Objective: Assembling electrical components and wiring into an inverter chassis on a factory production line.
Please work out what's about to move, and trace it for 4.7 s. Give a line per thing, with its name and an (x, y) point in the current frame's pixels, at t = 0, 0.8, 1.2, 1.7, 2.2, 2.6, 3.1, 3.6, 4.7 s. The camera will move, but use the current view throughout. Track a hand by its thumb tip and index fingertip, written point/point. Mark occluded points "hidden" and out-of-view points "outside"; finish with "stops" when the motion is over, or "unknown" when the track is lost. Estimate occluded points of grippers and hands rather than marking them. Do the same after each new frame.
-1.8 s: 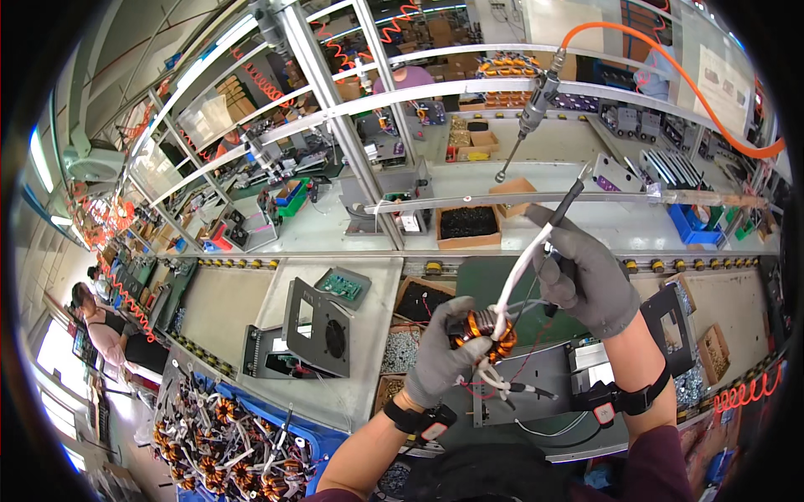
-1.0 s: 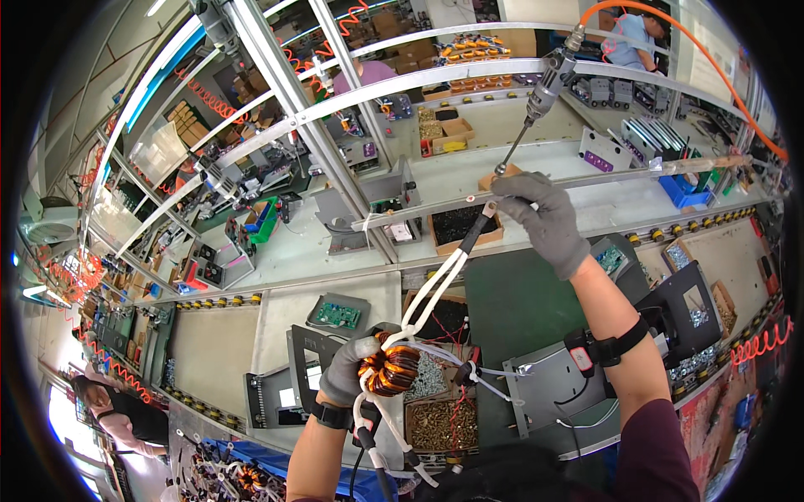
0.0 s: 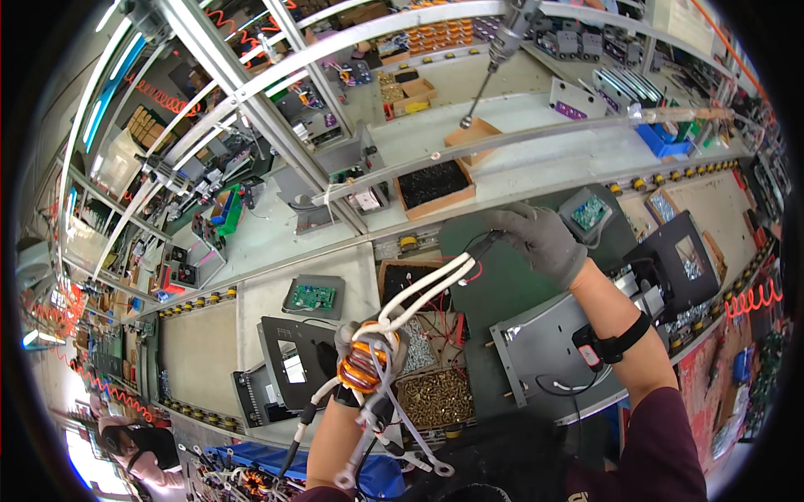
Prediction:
copper toroidal transformer with leads: (366, 363) (446, 235) (489, 295) (487, 317) (467, 340) (453, 347) (435, 353) (554, 356) (579, 338)
red twisted wire with connector: hidden hidden (532, 316) (520, 350) (504, 372) (490, 380) (480, 386) (553, 395) (465, 353)
left hand: (345, 334)/(398, 316) (461, 239)/(474, 244) (480, 271)/(496, 282) (487, 297)/(493, 296) (461, 307)/(470, 304) (446, 326)/(449, 312) (439, 345)/(443, 326) (551, 319)/(551, 338) (454, 367)/(452, 344)
right hand: (510, 238)/(493, 222) (588, 324)/(598, 311) (537, 375)/(535, 363) (527, 393)/(523, 382) (517, 391)/(517, 389) (502, 386)/(500, 389) (487, 394)/(488, 395) (538, 370)/(526, 348) (578, 365)/(583, 364)

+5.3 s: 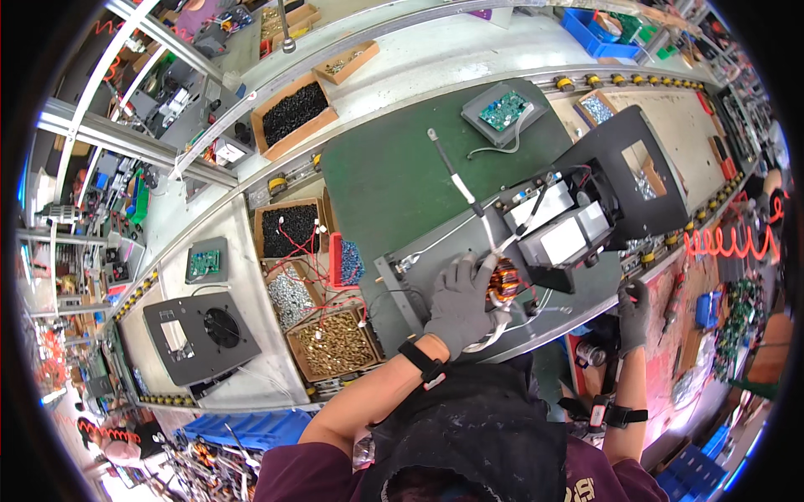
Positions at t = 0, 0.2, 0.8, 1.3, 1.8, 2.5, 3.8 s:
copper toroidal transformer with leads: (504, 280) (501, 281) (467, 243) (489, 267) (490, 260) (488, 253) (431, 261)
dark grey inverter chassis: (540, 238) (536, 243) (531, 241) (531, 241) (531, 241) (531, 241) (457, 263)
left hand: (499, 308)/(489, 257) (509, 302)/(497, 255) (467, 317)/(461, 307) (487, 348)/(475, 335) (464, 295)/(455, 288) (481, 315)/(474, 303) (366, 372)/(370, 351)
right hand: (623, 293)/(632, 280) (620, 251)/(623, 232) (482, 291)/(498, 246) (482, 282)/(496, 245) (490, 275)/(494, 240) (485, 276)/(493, 235) (505, 123)/(488, 114)

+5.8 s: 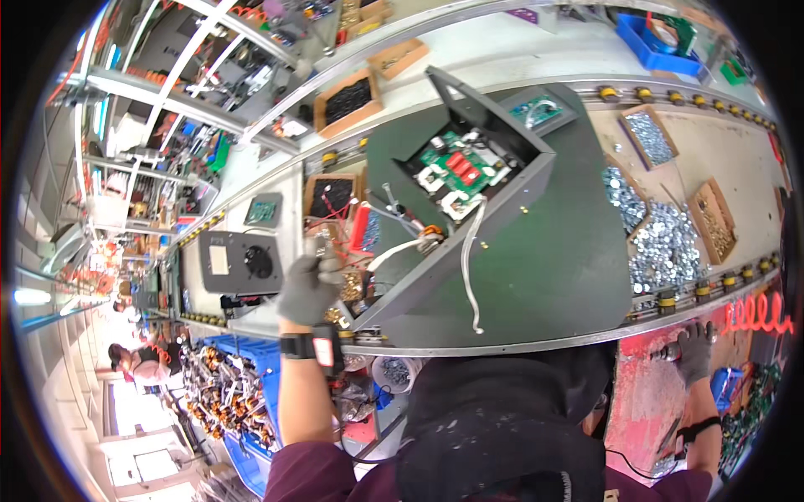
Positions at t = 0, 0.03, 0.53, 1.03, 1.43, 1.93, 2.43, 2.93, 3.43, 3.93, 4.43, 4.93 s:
copper toroidal transformer with leads: (431, 237) (431, 237) (431, 237) (431, 237) (431, 237) (443, 248) (451, 265) (431, 278) (430, 272) (426, 270) (407, 251) (407, 251)
dark grey inverter chassis: (459, 213) (459, 213) (459, 213) (459, 213) (459, 213) (459, 213) (459, 228) (452, 221) (453, 227) (459, 233) (446, 222) (446, 222)
red pneumatic screwdriver: (678, 348) (675, 343) (441, 326) (389, 324) (390, 333) (475, 358) (479, 353) (476, 364) (476, 359) (479, 359) (451, 344) (418, 359)
left hand: (307, 243)/(315, 241) (321, 245)/(331, 241) (355, 255)/(375, 246) (343, 254)/(357, 244) (341, 253)/(371, 245) (388, 224)/(409, 200) (429, 246)/(447, 237) (412, 256)/(420, 250) (416, 257)/(422, 247) (415, 263)/(422, 249) (367, 216)/(386, 211) (380, 270)/(382, 285)
right hand: (675, 349)/(680, 335) (670, 350)/(676, 333) (421, 362)/(455, 316) (366, 346)/(398, 327) (375, 344)/(390, 329) (446, 388)/(482, 356) (449, 377)/(484, 343) (443, 382)/(476, 353) (452, 371)/(483, 348) (456, 368)/(493, 347) (419, 361)/(464, 338) (388, 376)/(431, 349)

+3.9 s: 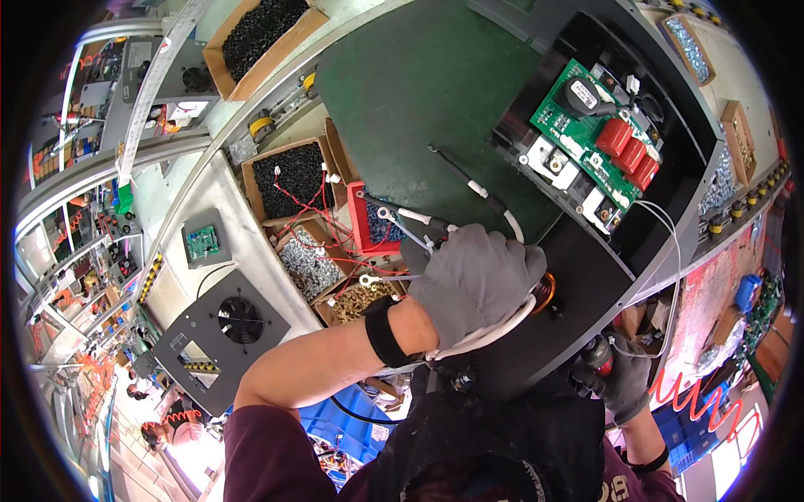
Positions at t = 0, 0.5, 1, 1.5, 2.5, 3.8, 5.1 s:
copper toroidal transformer with leads: (538, 291) (537, 300) (537, 300) (537, 300) (487, 282) (503, 291) (503, 291)
dark grey inverter chassis: (584, 232) (575, 226) (575, 226) (575, 226) (532, 205) (561, 201) (577, 236)
red pneumatic screwdriver: (598, 356) (607, 390) (579, 421) (591, 412) (568, 316) hidden hidden
left hand: (515, 284)/(517, 256) (490, 303)/(507, 261) (569, 407)/(543, 393) (605, 402)/(578, 342) (483, 287)/(520, 251) (415, 341)/(451, 335) (455, 335)/(475, 333)
right hand: (578, 374)/(606, 336) (589, 431)/(606, 365) (555, 454)/(584, 400) (577, 445)/(591, 391) (561, 347)/(578, 308) (720, 261)/(733, 258) unknown

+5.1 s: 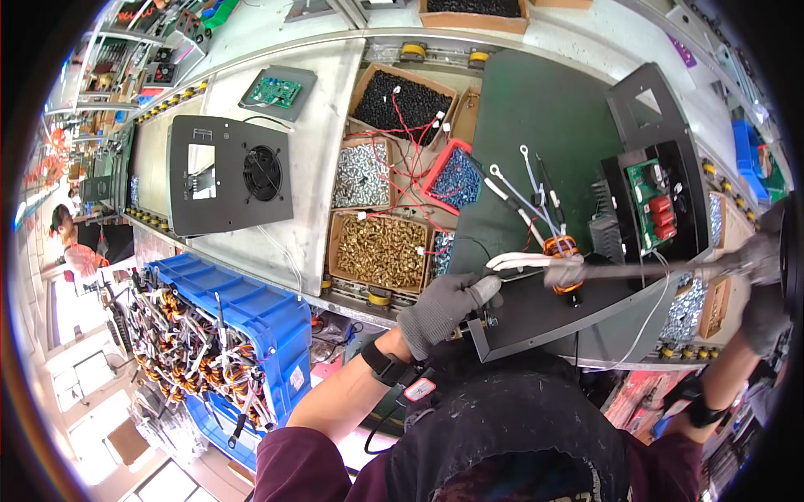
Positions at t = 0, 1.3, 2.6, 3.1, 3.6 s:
dark grey inverter chassis: (609, 257) (606, 259) (613, 252) (581, 237) (639, 254)
green work pallet: (553, 188) (553, 188) (553, 188) (562, 178) (619, 213)
left hand: (497, 282)/(495, 300) (491, 275)/(496, 296) (485, 307)/(477, 318) (460, 273)/(470, 262) (440, 275)/(451, 268)

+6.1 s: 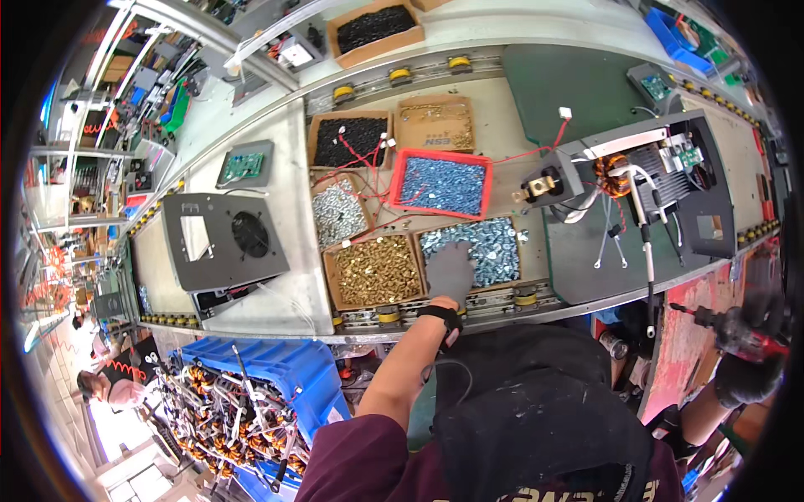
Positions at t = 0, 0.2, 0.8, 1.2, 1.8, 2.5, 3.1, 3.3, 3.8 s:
red pneumatic screwdriver: (747, 341) (749, 325) (778, 250) (782, 233) (744, 198) (742, 186) (732, 150) (727, 141) (711, 126)
flat silver metal bar: (624, 144) (624, 144) (624, 144) (624, 144) (624, 144) (620, 164) (618, 172) stops
left hand: (473, 263)/(467, 250) (472, 263)/(463, 255) (660, 216)/(669, 230) (687, 191)/(691, 193) (710, 201)/(703, 190) (601, 159)/(609, 174) (604, 170)/(609, 186) (604, 171)/(612, 188) (601, 207)/(598, 202)

